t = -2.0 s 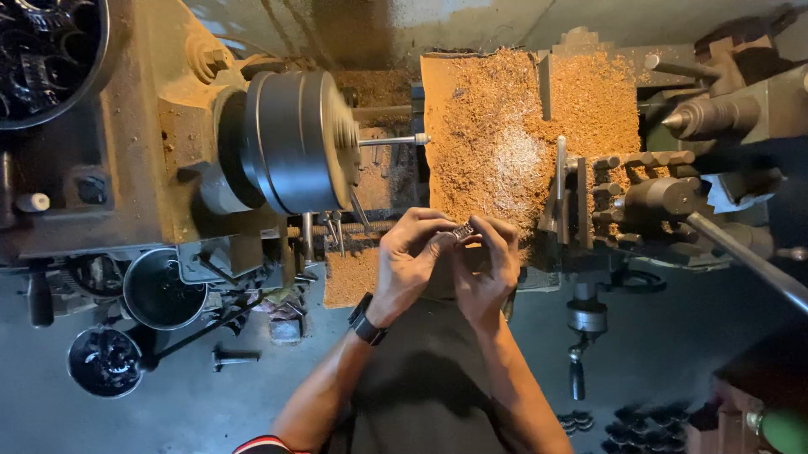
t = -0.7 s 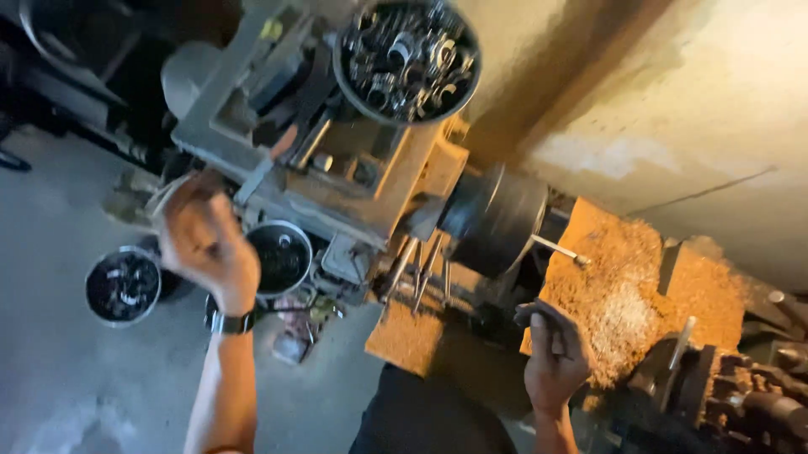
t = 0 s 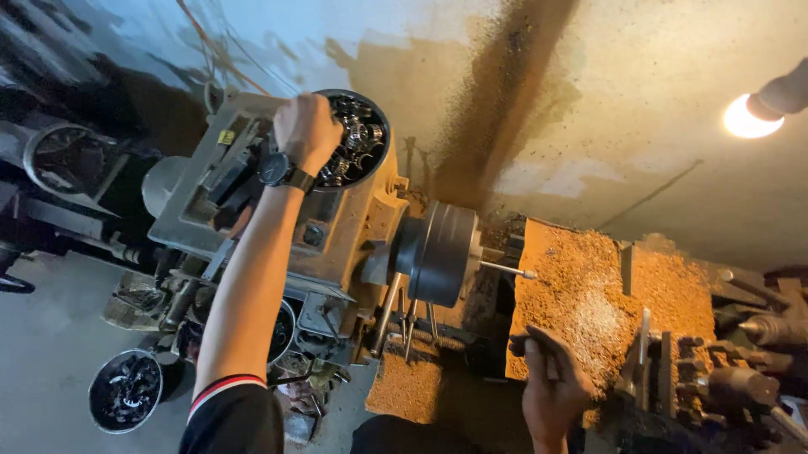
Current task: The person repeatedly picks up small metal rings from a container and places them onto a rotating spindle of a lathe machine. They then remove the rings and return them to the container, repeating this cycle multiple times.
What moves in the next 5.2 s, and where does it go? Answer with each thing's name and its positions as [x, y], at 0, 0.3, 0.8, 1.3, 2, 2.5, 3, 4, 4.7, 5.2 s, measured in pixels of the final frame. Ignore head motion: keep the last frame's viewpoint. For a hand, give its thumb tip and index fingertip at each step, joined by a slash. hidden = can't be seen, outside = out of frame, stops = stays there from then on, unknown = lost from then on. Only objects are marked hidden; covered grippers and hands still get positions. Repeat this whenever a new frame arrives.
small ribbed metal ring: hidden [386, 218] [512, 356] [548, 347] [550, 324] [513, 285] [515, 283] stops
left hand: [333, 121]/[322, 117] [410, 222]/[410, 219] [500, 349]/[500, 357] [532, 347]/[535, 340] [519, 340]/[518, 329] [511, 294]/[513, 269] [511, 281]/[515, 263] stops
right hand: [534, 344]/[533, 331] [520, 343]/[521, 330] [511, 371]/[536, 339] [539, 353]/[566, 338] [544, 331]/[553, 320] [512, 289]/[506, 283] [516, 281]/[505, 284] [519, 283]/[508, 281] [516, 282]/[507, 284] [515, 282]/[505, 287]

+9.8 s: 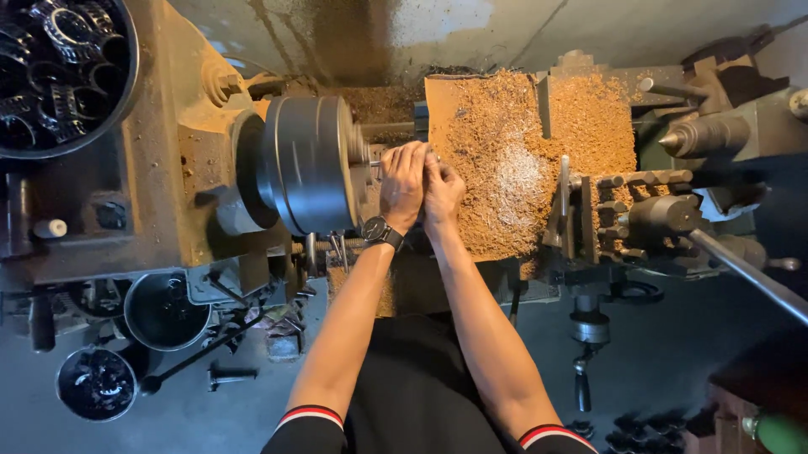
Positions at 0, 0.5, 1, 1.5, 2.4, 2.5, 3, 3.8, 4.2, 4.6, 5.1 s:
small ribbed metal ring: [432, 154] [430, 151] [431, 149] [430, 152] [480, 224] [475, 228] [450, 223] [428, 157] [428, 146] [432, 149] [433, 155]
left hand: [427, 161]/[426, 143] [425, 160]/[424, 138] [426, 159]/[425, 141] [423, 160]/[423, 142] [450, 235]/[453, 224] [452, 237]/[456, 224] [443, 232]/[438, 219] [422, 158]/[424, 144] [424, 155]/[425, 138] [425, 158]/[425, 140] [427, 161]/[427, 144]
right hand: [432, 156]/[422, 162] [433, 154]/[423, 161] [432, 152]/[424, 165] [435, 153]/[423, 156] [469, 233]/[489, 212] [467, 235]/[486, 214] [454, 242]/[460, 216] [429, 157]/[423, 154] [431, 152]/[423, 159] [432, 148]/[423, 164] [434, 156]/[424, 160]

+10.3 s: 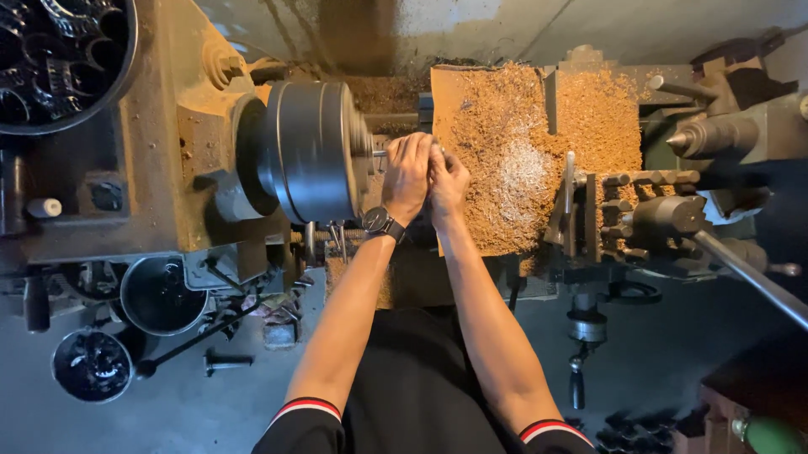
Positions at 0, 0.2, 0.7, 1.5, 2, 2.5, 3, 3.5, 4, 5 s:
small ribbed metal ring: [437, 145] [448, 161] [492, 220] [472, 241] [191, 325] hidden hidden hidden hidden hidden
small ribbed metal ring: hidden hidden hidden hidden hidden hidden hidden [303, 257] [437, 236] [439, 149]
left hand: [432, 152]/[431, 136] [423, 153]/[426, 126] [454, 231]/[458, 216] [463, 257]/[464, 242] [203, 315]/[182, 315] outside [5, 82]/outside [298, 281]/[276, 227] [434, 256]/[430, 223] [434, 160]/[435, 139]
right hand: [435, 148]/[427, 150] [437, 139]/[426, 155] [476, 225]/[507, 205] [460, 254]/[482, 228] [436, 269]/[438, 247] [415, 262]/[411, 243] [445, 254]/[444, 234] [425, 264]/[422, 245] [443, 245]/[439, 228] [439, 156]/[431, 157]

